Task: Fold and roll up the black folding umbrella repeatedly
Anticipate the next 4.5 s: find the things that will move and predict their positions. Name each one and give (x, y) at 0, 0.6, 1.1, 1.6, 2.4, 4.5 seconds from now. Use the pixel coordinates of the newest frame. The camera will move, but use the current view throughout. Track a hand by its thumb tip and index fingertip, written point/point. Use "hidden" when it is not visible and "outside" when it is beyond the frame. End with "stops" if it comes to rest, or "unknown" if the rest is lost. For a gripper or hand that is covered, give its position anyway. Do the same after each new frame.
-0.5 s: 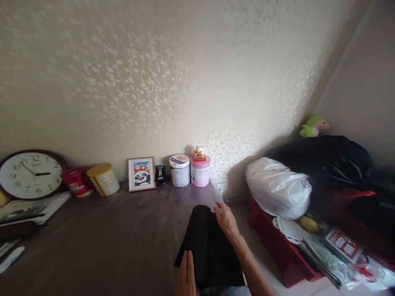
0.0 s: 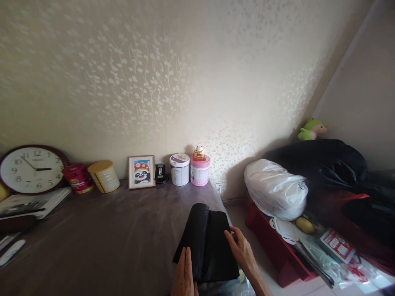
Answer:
left hand: (185, 280)/(188, 248) (184, 283)/(187, 250) (186, 282)/(189, 252) (189, 276)/(191, 255) (188, 280)/(192, 249) (187, 289)/(188, 247)
right hand: (226, 232)/(227, 231) (203, 216)/(201, 213) (191, 221)/(191, 215) (186, 229)/(181, 229) (189, 221)/(185, 223) (209, 212)/(205, 211)

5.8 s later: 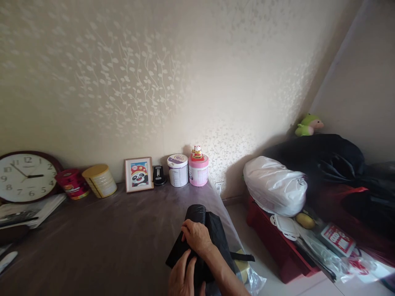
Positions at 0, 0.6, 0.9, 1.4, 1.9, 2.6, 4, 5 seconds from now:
left hand: (193, 281)/(194, 260) (183, 291)/(188, 249) (185, 291)/(185, 248) (184, 281)/(181, 246) (184, 281)/(180, 246) (184, 281)/(179, 246) (188, 292)/(184, 249) (186, 278)/(189, 259)
right hand: (185, 227)/(181, 229) (187, 223)/(180, 223) (194, 214)/(194, 204) (216, 225)/(214, 217) (210, 223)/(207, 213) (201, 267)/(195, 258) (200, 209)/(198, 210) (185, 221)/(181, 224)

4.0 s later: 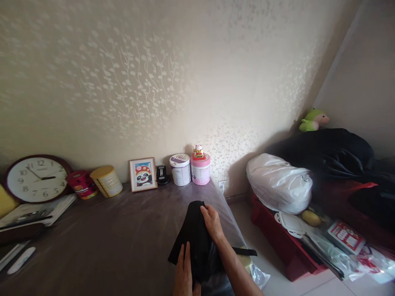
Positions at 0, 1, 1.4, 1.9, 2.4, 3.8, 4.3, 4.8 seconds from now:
black folding umbrella: (197, 243) (196, 246) (197, 245) (195, 243) (195, 243) hidden hidden (209, 240)
left hand: (192, 286)/(188, 245) (190, 273)/(192, 255) (193, 270)/(194, 256) (184, 275)/(189, 247) (182, 281)/(185, 244) unknown
right hand: (202, 206)/(200, 208) (188, 218)/(184, 222) (186, 221)/(182, 226) (185, 228)/(180, 230) (199, 206)/(196, 202) unknown

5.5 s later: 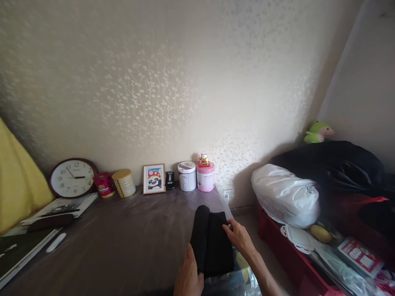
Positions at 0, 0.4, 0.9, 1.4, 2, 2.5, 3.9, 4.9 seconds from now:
left hand: (195, 274)/(189, 244) (196, 277)/(191, 244) (197, 278)/(193, 248) (203, 271)/(202, 250) (203, 279)/(197, 246) (195, 289)/(194, 247) (197, 284)/(193, 245) (198, 286)/(195, 248)
right hand: (225, 225)/(225, 224) (216, 217)/(214, 218) (195, 218)/(197, 217) (193, 225)/(190, 225) (195, 224)/(190, 227) (203, 209)/(200, 205) (228, 230)/(226, 229) (198, 218)/(197, 215)

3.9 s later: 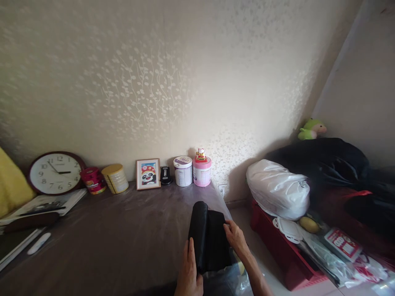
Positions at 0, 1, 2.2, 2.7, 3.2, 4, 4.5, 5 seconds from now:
right hand: (225, 224)/(222, 223) (195, 214)/(194, 210) (185, 229)/(181, 232) (189, 219)/(187, 223) (206, 202)/(202, 200) (222, 221)/(220, 221) (213, 220)/(211, 218) (195, 218)/(195, 213)

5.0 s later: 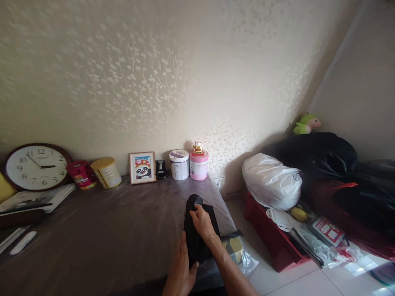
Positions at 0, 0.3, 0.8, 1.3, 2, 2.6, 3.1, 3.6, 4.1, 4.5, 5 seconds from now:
right hand: (193, 211)/(193, 206) (189, 214)/(190, 207) (186, 217)/(184, 220) (184, 221)/(180, 223) (189, 200)/(184, 201) (215, 211)/(212, 211) (203, 214)/(203, 207) (192, 214)/(193, 207) (184, 219)/(181, 217) stops

